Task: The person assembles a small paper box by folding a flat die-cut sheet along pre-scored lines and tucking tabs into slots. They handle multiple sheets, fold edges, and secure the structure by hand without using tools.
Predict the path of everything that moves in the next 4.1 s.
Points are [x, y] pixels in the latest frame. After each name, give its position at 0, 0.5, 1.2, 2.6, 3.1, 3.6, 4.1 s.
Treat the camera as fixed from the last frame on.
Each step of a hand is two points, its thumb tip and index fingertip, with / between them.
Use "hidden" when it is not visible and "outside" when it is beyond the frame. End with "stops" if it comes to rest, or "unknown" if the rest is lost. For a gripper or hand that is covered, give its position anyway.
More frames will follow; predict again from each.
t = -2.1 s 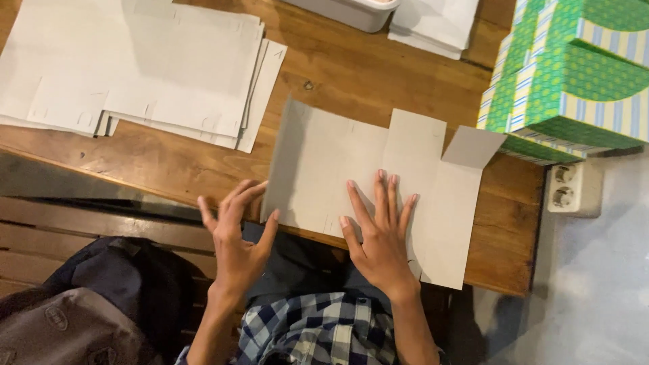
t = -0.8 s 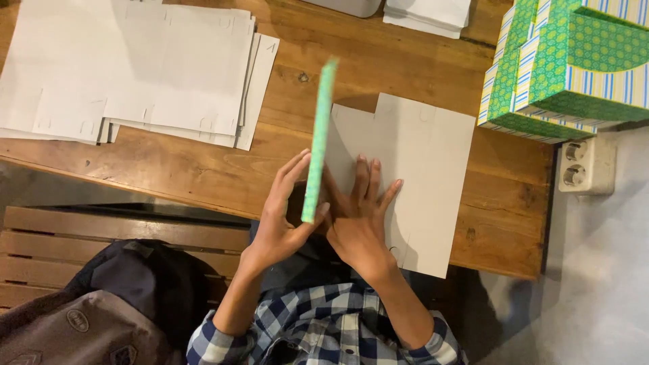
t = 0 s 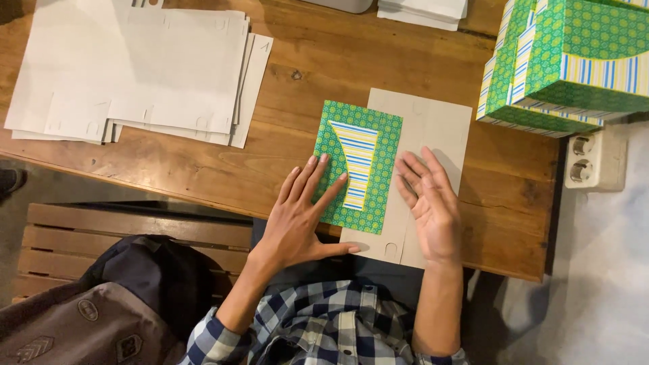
left hand: [360, 254]/[348, 175] [342, 210]/[345, 182] [336, 188]/[333, 142] [319, 206]/[331, 180] [327, 180]/[334, 150] [327, 198]/[315, 161] [326, 151]/[312, 120]
right hand: [426, 181]/[425, 149] [373, 199]/[371, 164] [343, 198]/[344, 163] [347, 201]/[349, 164] stops

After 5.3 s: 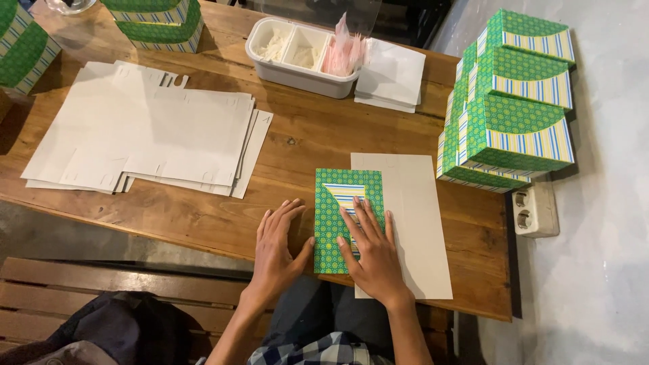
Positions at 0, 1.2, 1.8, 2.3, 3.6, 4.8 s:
green patterned die-cut box sheet: [380, 223] [380, 222] [380, 223] [380, 220] [388, 219] [331, 212]
left hand: [313, 238]/[305, 207] [320, 241]/[308, 207] [318, 224]/[309, 187] [318, 198]/[309, 171] [398, 253]/[351, 191] [357, 294]/[365, 256]
right hand: [337, 240]/[340, 207] [337, 240]/[340, 207] [337, 240]/[340, 206] [338, 238]/[340, 205] [418, 262]/[424, 237] [399, 309]/[408, 278]

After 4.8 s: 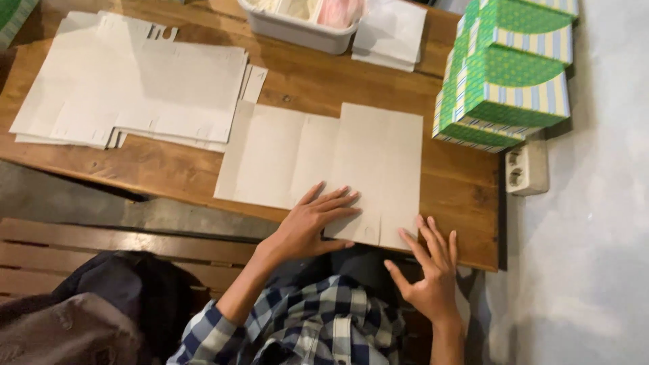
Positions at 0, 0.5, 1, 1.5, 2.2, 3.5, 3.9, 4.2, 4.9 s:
left hand: [352, 245]/[360, 210] [354, 241]/[355, 219] [358, 240]/[362, 217] [354, 230]/[357, 208] [361, 200]/[368, 193] [363, 202]/[374, 198] [371, 195]/[378, 200] [371, 195]/[377, 201] [371, 201]/[379, 204]
right hand: [391, 260]/[400, 231] [389, 250]/[396, 228] [401, 215]/[404, 214] [364, 195]/[373, 196] [392, 194]/[390, 158] [381, 218]/[377, 217] [378, 219]/[375, 218] stops

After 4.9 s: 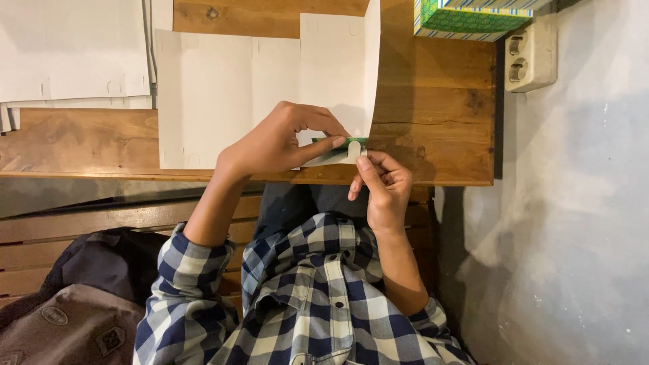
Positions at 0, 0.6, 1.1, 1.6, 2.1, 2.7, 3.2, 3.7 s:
green patterned die-cut box sheet: [281, 96] [283, 99] [283, 101] [279, 106] [274, 102] [273, 104] [269, 103] [266, 103]
left hand: [343, 143]/[354, 145] [346, 151]/[354, 149] [343, 159]/[348, 159] [349, 181]/[356, 160] [344, 175]/[351, 158] [347, 169]/[348, 163] [347, 164]/[346, 161] [349, 164]/[348, 160]
right hand: [359, 161]/[356, 159] [359, 159]/[358, 169] [357, 165]/[357, 175] [358, 164]/[355, 179] [357, 170]/[352, 168] [368, 175]/[363, 175] unknown

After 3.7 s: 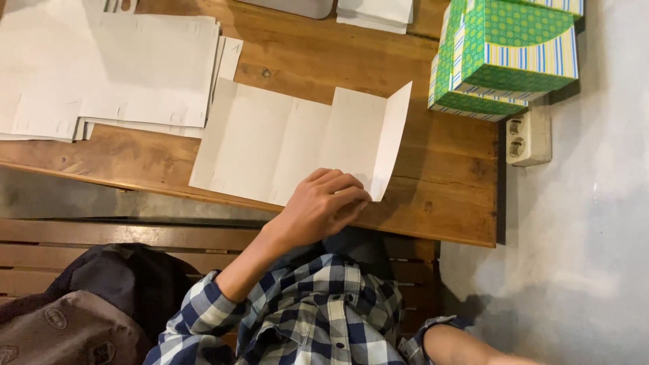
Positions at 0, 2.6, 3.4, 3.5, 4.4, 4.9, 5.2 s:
green patterned die-cut box sheet: [304, 144] [313, 151] [344, 150] [346, 140] [315, 109] [311, 106] [318, 103]
left hand: [366, 203]/[366, 199] [339, 223]/[345, 229] [299, 204]/[300, 207] [280, 183]/[284, 183] [249, 351]/[348, 304] [298, 218]/[315, 193] [282, 201]/[284, 187]

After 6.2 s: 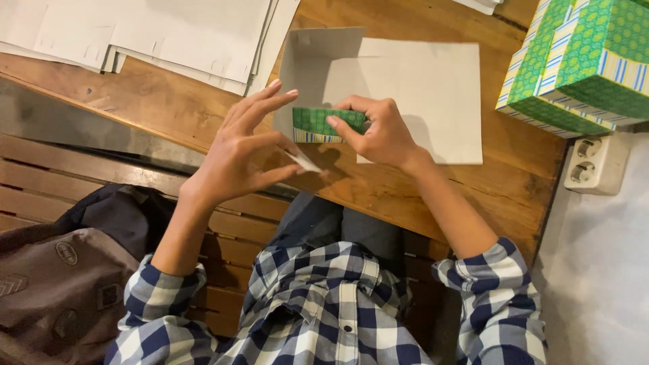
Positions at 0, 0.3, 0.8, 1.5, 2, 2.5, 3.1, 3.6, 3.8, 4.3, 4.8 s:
green patterned die-cut box sheet: [373, 93] [376, 93] [375, 89] [379, 94] [386, 82] [396, 83] [392, 89] [392, 88] [391, 87] [392, 86] [395, 83]
left hand: [300, 167]/[297, 156] [313, 140]/[308, 134] [307, 126]/[303, 123] [294, 101]/[288, 103] [321, 124]/[328, 116] [337, 132]/[352, 122] [340, 145]/[341, 142] [338, 144]/[339, 139] [342, 145]/[342, 141] [346, 149]/[343, 145] [344, 151]/[342, 148]
right hand: [331, 122]/[328, 122] [334, 114]/[334, 121] [341, 112]/[335, 108] [350, 129]/[343, 127] [343, 125]/[347, 124] [347, 142]/[346, 142] [351, 167]/[352, 165] [349, 153]/[352, 155] [350, 155]/[353, 159] [350, 154]/[352, 158] [344, 156]/[351, 158]

